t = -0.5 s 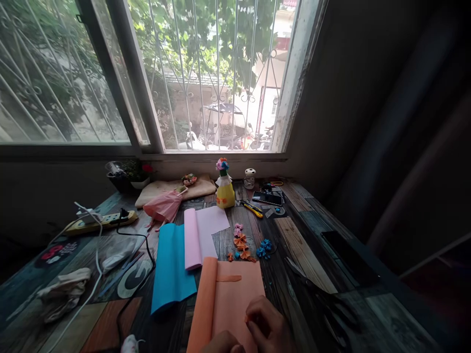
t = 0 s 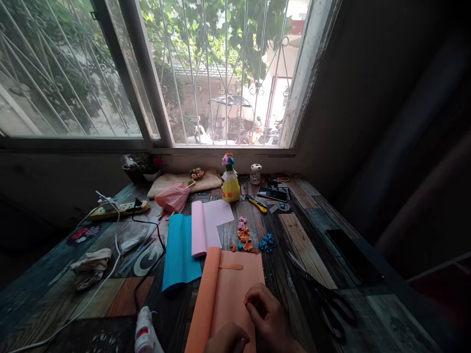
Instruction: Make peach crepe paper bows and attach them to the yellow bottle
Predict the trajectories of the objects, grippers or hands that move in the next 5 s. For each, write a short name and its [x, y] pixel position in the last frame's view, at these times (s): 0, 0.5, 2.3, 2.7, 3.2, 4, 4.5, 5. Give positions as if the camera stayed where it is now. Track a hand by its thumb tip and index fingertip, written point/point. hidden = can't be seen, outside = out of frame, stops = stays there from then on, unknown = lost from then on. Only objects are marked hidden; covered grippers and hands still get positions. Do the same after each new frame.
yellow bottle decorated with paper flowers: [230, 184] [230, 184] [229, 187] [230, 187] [231, 187] [238, 195] [242, 197] [243, 197]

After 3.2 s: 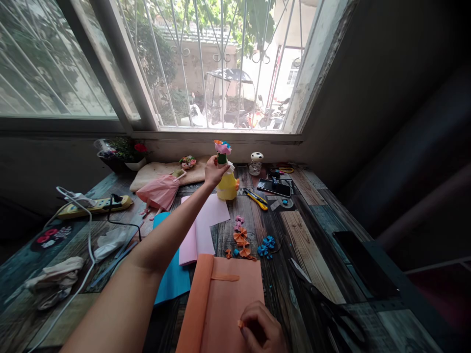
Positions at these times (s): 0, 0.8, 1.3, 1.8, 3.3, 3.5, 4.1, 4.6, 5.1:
yellow bottle decorated with paper flowers: [226, 181] [234, 192] [239, 195] stops
small peach paper bow: [240, 324] [240, 324] [240, 324] [241, 322] [274, 227] [274, 232] stops
left hand: [230, 165]/[223, 160] [239, 178]/[230, 169] [245, 181]/[238, 174] [246, 184]/[233, 170] outside outside outside outside [249, 349]/[255, 346]
right hand: [245, 327]/[244, 330] [246, 327]/[245, 331] [246, 327]/[244, 332] [247, 326]/[245, 332] [276, 227]/[278, 231] [276, 230]/[275, 229] [254, 290]/[252, 290] [270, 314]/[265, 314] [268, 311]/[262, 315]

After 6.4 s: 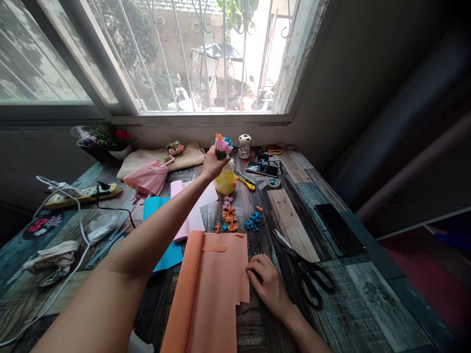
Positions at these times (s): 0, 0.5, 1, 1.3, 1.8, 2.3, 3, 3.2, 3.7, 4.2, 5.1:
small peach paper bow: [239, 235] [239, 235] [239, 235] [239, 235] [239, 235] [239, 235] [239, 235] [239, 235] [239, 235] [239, 235] [227, 236]
narrow peach crepe paper strip: [216, 249] [216, 249] [216, 249] [216, 249] [223, 249] [228, 257] [236, 273] [234, 274] [237, 272] [237, 271] [229, 277]
left hand: [231, 159]/[225, 151] [231, 162]/[226, 151] [222, 168]/[212, 148] [206, 187]/[209, 178] [215, 252]/[222, 250] [236, 258]/[237, 262] [227, 280]/[229, 288] [226, 279]/[229, 285] [224, 277]/[229, 279] [224, 277]/[228, 280] [225, 245]/[225, 239]
right hand: [252, 270]/[247, 275] [252, 270]/[247, 275] [251, 270]/[248, 275] [252, 270]/[248, 275] [252, 271]/[249, 277] [255, 270]/[254, 257] [246, 264]/[247, 261] [238, 266]/[240, 265] [252, 237]/[250, 240] [244, 234]/[241, 236] [229, 239]/[231, 236]

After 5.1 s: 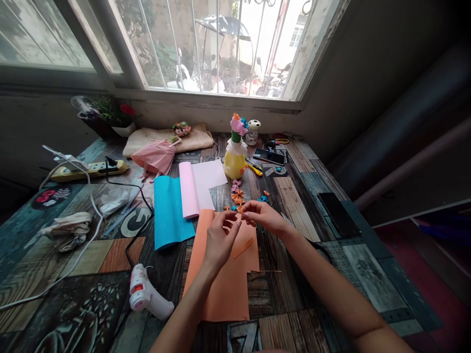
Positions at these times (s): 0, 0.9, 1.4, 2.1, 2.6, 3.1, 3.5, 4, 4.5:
small peach paper bow: [240, 213] [238, 208] [240, 204] [247, 158] [241, 136] [242, 144] [240, 144] [238, 143] [241, 177]
left hand: [239, 220]/[237, 216] [237, 206]/[236, 207] [234, 206]/[233, 206] [243, 245]/[246, 249] [246, 256]/[250, 260] [245, 260]/[249, 263] [245, 260]/[250, 264] [245, 262]/[251, 265] [247, 264]/[252, 268]
right hand: [243, 216]/[243, 214] [243, 213]/[240, 214] [246, 207]/[244, 210] [250, 157]/[250, 159] [244, 135]/[243, 137] [245, 147]/[244, 149] [240, 147]/[238, 147] [239, 145]/[239, 146] [244, 178]/[246, 180]

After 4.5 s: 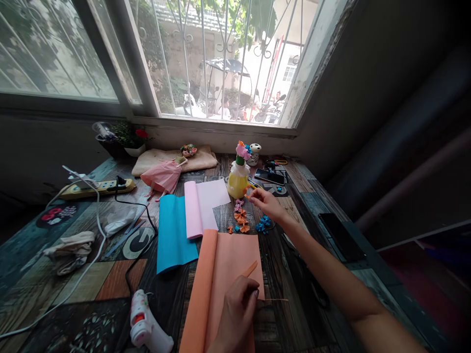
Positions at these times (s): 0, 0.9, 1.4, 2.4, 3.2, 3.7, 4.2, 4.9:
white hot glue gun: [145, 325] [145, 325] [145, 325] [145, 325] [145, 325] [145, 325] [165, 315] [193, 302]
small peach paper bow: [246, 197] [255, 240] [257, 241] [254, 258] [253, 255] [255, 252] [256, 262] [263, 255]
left hand: [253, 290]/[258, 294] [255, 285]/[258, 290] [248, 281]/[249, 280] [257, 264]/[256, 259] [196, 352]/outside unknown
right hand: [249, 198]/[251, 200] [257, 241]/[256, 244] [259, 242]/[259, 245] [259, 261]/[259, 265] [255, 259]/[256, 260] [256, 255]/[256, 259] [259, 268]/[259, 269] [265, 259]/[266, 265]

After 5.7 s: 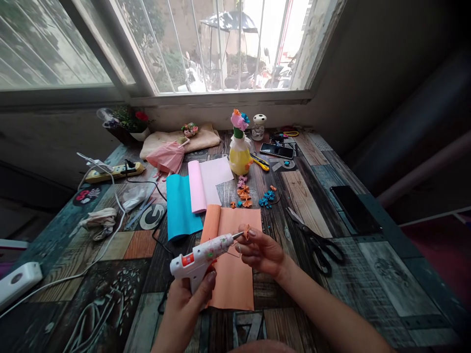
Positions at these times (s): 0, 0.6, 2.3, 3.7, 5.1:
white hot glue gun: [199, 259] [202, 260] [163, 278] stops
small peach paper bow: [246, 232] [246, 235] [273, 186] [247, 142] [244, 140]
right hand: [250, 235]/[249, 237] [250, 238]/[248, 238] [274, 188]/[276, 189] [249, 143]/[250, 145] [246, 143]/[247, 144]

